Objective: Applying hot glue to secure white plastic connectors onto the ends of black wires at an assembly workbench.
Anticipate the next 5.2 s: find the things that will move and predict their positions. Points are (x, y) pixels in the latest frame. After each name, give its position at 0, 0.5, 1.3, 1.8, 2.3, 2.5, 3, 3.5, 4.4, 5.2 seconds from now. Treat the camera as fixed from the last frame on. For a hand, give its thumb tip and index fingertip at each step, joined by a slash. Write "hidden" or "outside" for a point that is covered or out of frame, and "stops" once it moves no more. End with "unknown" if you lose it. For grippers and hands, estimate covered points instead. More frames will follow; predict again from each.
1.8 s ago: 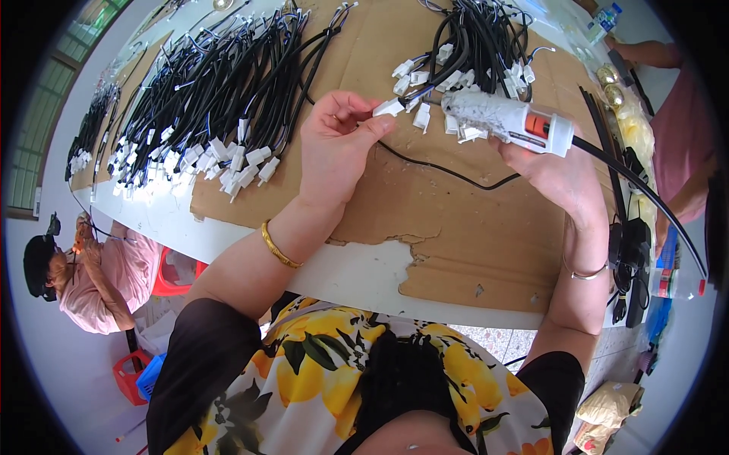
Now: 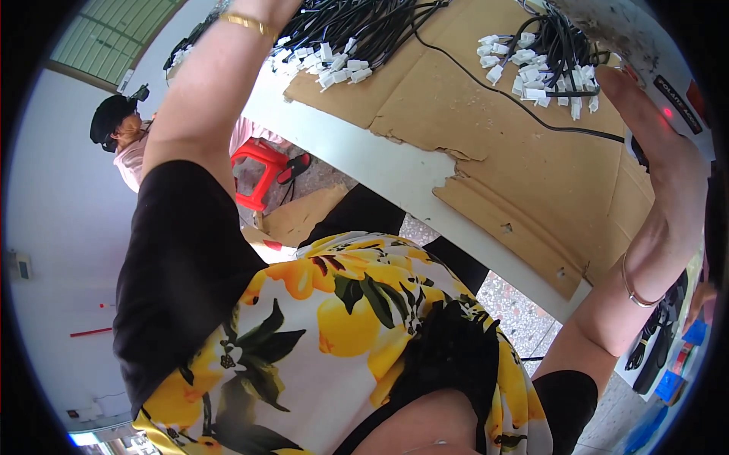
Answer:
white hot glue gun: (644, 68) (625, 58) (610, 91) (610, 109) (605, 87) (600, 81) (609, 83) (636, 73) hidden (659, 52)
black cable with white connector: hidden (414, 33) (421, 36) (414, 35) (420, 37) (421, 35) (439, 40) (460, 29) hidden hidden
black cable with white connector: hidden hidden hidden hidden hidden hidden hidden hidden (555, 39) outside
left hand: outside (366, 72)/(367, 63) (363, 100)/(371, 86) (366, 101)/(365, 88) (347, 98)/(348, 86) (369, 96)/(368, 83) (387, 90)/(388, 77) (399, 80)/(398, 64) (518, 12)/(517, 17) outside/(524, 1)
right hand: (612, 88)/(628, 73) (597, 91)/(607, 69) (595, 110)/(603, 88) (592, 129)/(601, 114) (587, 109)/(593, 86) (580, 109)/(586, 89) (585, 114)/(597, 101) (607, 95)/(615, 76) (666, 83)/(669, 73) (633, 70)/(641, 64)

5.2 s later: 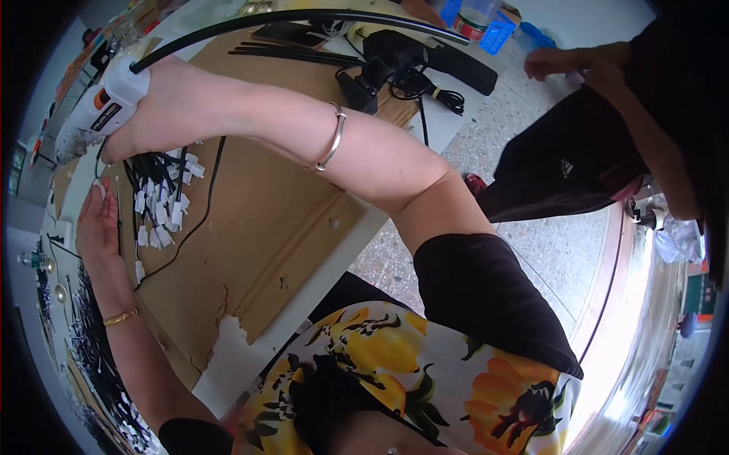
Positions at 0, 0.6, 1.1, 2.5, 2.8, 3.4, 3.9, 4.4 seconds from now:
white hot glue gun: (102, 108) (146, 107) (113, 107) (126, 108) (127, 122) (127, 132) stops
black cable with white connector: (99, 154) (94, 167) (105, 162) (122, 139) (128, 149) (134, 164) (137, 165) (139, 168)
large bundle of black cables with white connectors: (100, 353) (100, 353) (100, 353) (117, 361) (118, 357) (122, 345) (116, 363) (117, 376)
left hand: (93, 190)/(99, 183) (89, 210)/(85, 201) (136, 197)/(132, 187) (120, 371)/(107, 361) (114, 382)/(102, 369) (110, 320)/(100, 306) (108, 347)/(96, 328) (108, 330)/(98, 318)
right hand: (116, 164)/(119, 130) (152, 148)/(153, 140) (119, 137)/(123, 134) (137, 141)/(141, 131) (137, 156)/(141, 144) (140, 165)/(144, 149) (142, 168)/(148, 154) (139, 171)/(145, 155)

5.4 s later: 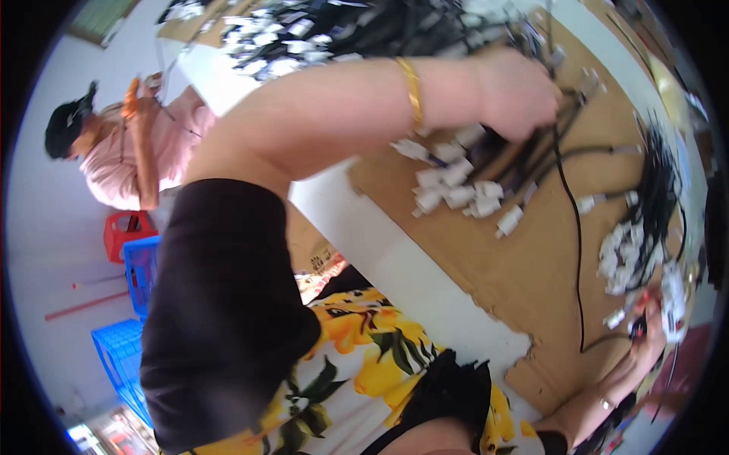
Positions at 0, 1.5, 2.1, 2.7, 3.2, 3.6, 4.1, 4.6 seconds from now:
white hot glue gun: (672, 298) (679, 317) (673, 344) (677, 300) (662, 310) (654, 319) (627, 322) (616, 321)
black cable with white connector: (566, 154) (559, 100) (555, 105) stops
black cable with white connector: (649, 284) (652, 322) (649, 312) (648, 282) (644, 233) (645, 171) (652, 214) (653, 224)
large bundle of black cables with white connectors: (478, 102) (408, 31) (396, 35) stops
left hand: (522, 118)/(524, 112) (521, 100)/(524, 83) (617, 319)/(628, 304) (602, 317)/(606, 308) (599, 272)/(605, 267) (598, 241)/(605, 228) (584, 252)/(599, 237) (583, 247)/(594, 236)
right hand: (653, 297)/(655, 287) (655, 319)/(658, 307) (650, 336)/(655, 323) (652, 285)/(654, 271) (635, 298)/(638, 287) (628, 317)/(636, 305) (606, 327)/(613, 306) (592, 328)/(607, 305)

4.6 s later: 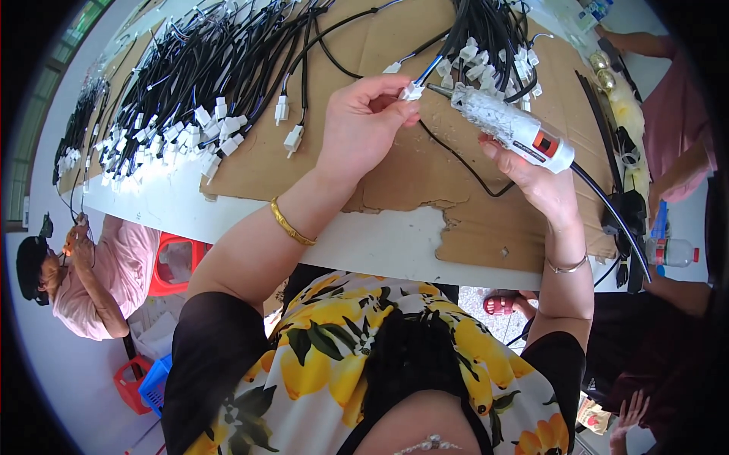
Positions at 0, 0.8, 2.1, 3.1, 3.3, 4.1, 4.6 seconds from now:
black cable with white connector: (458, 25) (446, 26) (454, 33) (445, 32) (452, 32) (453, 30) (435, 39)
left hand: (412, 102)/(415, 86) (416, 109)/(417, 91) (414, 111)/(412, 96) (417, 113)/(410, 95) (418, 113)/(413, 95) (422, 112)/(419, 95) (414, 104)/(404, 97)
right hand: (489, 154)/(491, 126) (487, 153)/(487, 130) (488, 150)/(494, 131) (494, 146)/(498, 129) (493, 148)/(500, 132) (494, 143)/(502, 132) (493, 137)/(500, 127)

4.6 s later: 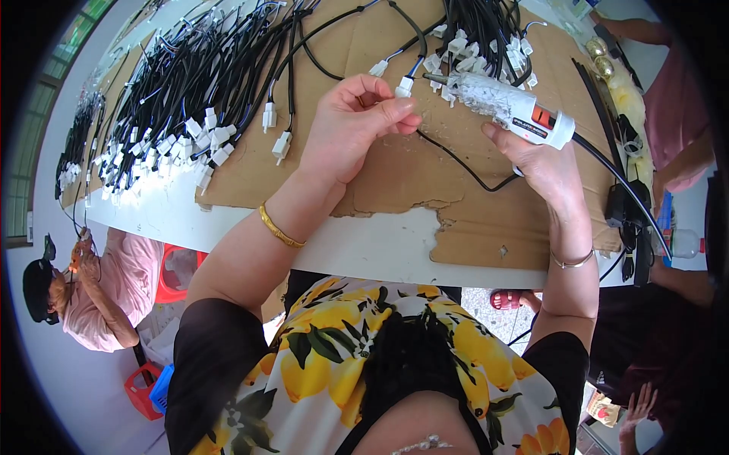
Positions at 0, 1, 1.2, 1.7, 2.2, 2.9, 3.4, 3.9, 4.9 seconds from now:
white hot glue gun: (513, 109) (503, 116) (501, 117) (498, 120) stops
left hand: (403, 102)/(392, 95) (411, 118)/(393, 92) (410, 116)/(391, 90) (404, 110)/(383, 91) (402, 109)/(382, 90) (400, 110)/(382, 93) stops
right hand: (487, 132)/(494, 121) (480, 142)/(488, 127) (481, 145)/(489, 130) (482, 145)/(490, 128) (483, 146)/(489, 122) (482, 145)/(488, 123) (482, 144)/(489, 127) (484, 149)/(486, 127) (486, 150)/(488, 124)

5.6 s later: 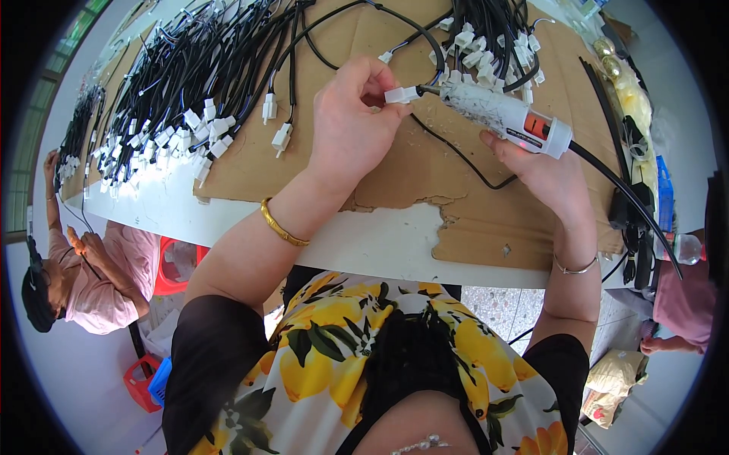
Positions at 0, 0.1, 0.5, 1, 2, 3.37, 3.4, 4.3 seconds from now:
left hand: (399, 104)/(386, 85) (400, 103)/(385, 85) (402, 100)/(385, 82) (406, 97)/(389, 78) (404, 91)/(408, 85) (417, 106)/(396, 82) (417, 107)/(395, 82) (416, 112)/(391, 84)

